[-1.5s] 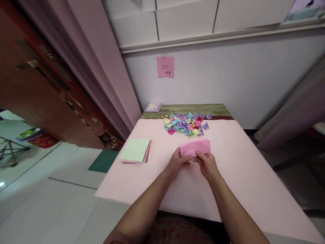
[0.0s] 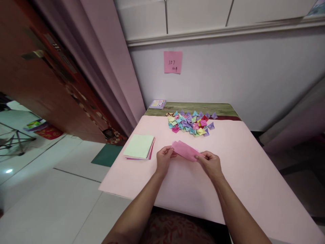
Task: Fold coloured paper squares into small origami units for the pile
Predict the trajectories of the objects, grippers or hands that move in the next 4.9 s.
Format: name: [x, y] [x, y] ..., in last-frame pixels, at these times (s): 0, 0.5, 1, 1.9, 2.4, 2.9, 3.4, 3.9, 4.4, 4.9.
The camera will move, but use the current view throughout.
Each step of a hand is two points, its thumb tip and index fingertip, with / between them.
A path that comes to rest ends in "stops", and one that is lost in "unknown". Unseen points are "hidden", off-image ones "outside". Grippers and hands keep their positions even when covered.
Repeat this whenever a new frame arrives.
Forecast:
pink paper piece: [188, 152] [191, 151] [195, 151] [193, 147] [191, 145] [195, 146] [195, 150] [194, 149] [197, 149] [201, 157]
pink paper strip: [177, 146] [146, 142] stops
left hand: [174, 149]/[174, 148] [140, 140]/[132, 139] [172, 151]/[172, 152] [196, 148]/[195, 149] [193, 149]/[194, 152] [199, 154]/[197, 153] [191, 147]/[190, 144] [188, 146]/[188, 143] [196, 150]/[196, 149] [200, 156]/[199, 156]
right hand: [196, 156]/[199, 160] [200, 154]/[201, 154] [206, 150]/[206, 145] [203, 150]/[205, 143] [200, 155]/[200, 153] [200, 153]/[200, 152] [199, 155]/[198, 158] [198, 154]/[198, 158] [198, 153]/[198, 156] [201, 152]/[200, 151]

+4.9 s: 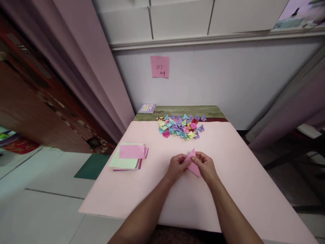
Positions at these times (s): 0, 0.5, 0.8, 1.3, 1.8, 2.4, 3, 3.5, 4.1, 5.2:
pink paper piece: [193, 163] [196, 166] [187, 154] [191, 157] [192, 158] [189, 155] [188, 153] [191, 157] [188, 152] [183, 152]
left hand: [192, 162]/[191, 162] [193, 163]/[192, 167] [182, 154]/[183, 158] [185, 155]/[187, 159] [188, 157]/[188, 161] [184, 154]/[185, 155] [183, 154]/[186, 157] [188, 158]/[188, 153] [183, 154]/[183, 149] [184, 157]/[181, 151]
right hand: [192, 158]/[191, 156] [200, 153]/[198, 156] [199, 157]/[195, 153] [200, 157]/[195, 156] [202, 156]/[197, 153] [188, 165]/[189, 159] [190, 162]/[190, 162] [191, 161]/[190, 161] [190, 160]/[190, 158] [190, 162]/[191, 157]

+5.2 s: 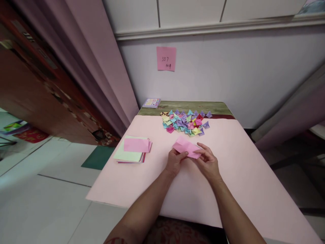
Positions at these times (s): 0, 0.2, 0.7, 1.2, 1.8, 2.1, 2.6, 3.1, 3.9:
pink paper piece: [187, 148] [187, 149] [190, 152] [195, 151] [193, 150] [193, 150] [192, 149] stops
left hand: [188, 152]/[185, 147] [189, 152]/[188, 147] [184, 147]/[186, 148] [191, 153]/[191, 152] [189, 151]/[190, 152] [188, 151]/[190, 152] [187, 150]/[186, 151] [186, 151]/[188, 152] [192, 154]/[191, 156]
right hand: [194, 158]/[195, 153] [195, 156]/[196, 156] [194, 157]/[193, 157] [197, 153]/[198, 151] [195, 156]/[195, 149] [195, 156]/[195, 148] [193, 157]/[193, 155] [193, 157]/[194, 156] [200, 151]/[204, 143]

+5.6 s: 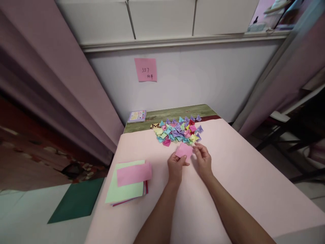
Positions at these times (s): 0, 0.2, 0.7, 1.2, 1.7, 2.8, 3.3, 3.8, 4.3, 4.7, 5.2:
left hand: [187, 155]/[185, 152] [183, 152]/[183, 153] [181, 150]/[180, 151] [184, 152]/[183, 153] [187, 153]/[186, 152] [188, 155]/[188, 156] [186, 153]/[186, 154] [178, 149]/[182, 155] [185, 152]/[184, 151] stops

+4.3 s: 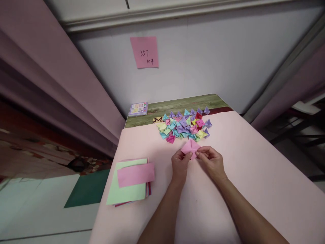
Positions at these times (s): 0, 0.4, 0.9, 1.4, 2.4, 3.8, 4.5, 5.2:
pink paper piece: [191, 148] [194, 150] [193, 150] [190, 150] [193, 149] [195, 154] [195, 153] [194, 152]
left hand: [192, 152]/[191, 150] [193, 155]/[191, 148] [194, 153]/[192, 152] [194, 154]/[190, 151] [195, 155]/[194, 151] [194, 157]/[197, 157] [195, 157]/[197, 153] [195, 158]/[195, 154]

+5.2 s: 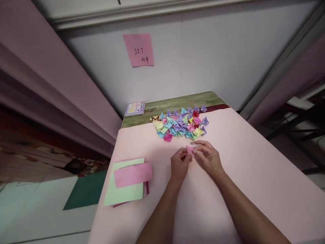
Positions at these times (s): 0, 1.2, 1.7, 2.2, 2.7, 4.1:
pink paper piece: [190, 150] [197, 156] [194, 154] [194, 155] [197, 156] [193, 152]
left hand: [192, 156]/[192, 152] [196, 158]/[196, 159] [192, 154]/[191, 158] [193, 155]/[193, 159] [194, 156]/[194, 161] [193, 153]/[192, 155]
right hand: [194, 151]/[193, 151] [197, 151]/[199, 159] [196, 153]/[197, 160] [197, 152]/[198, 159] [197, 152]/[198, 159] [193, 154]/[194, 156]

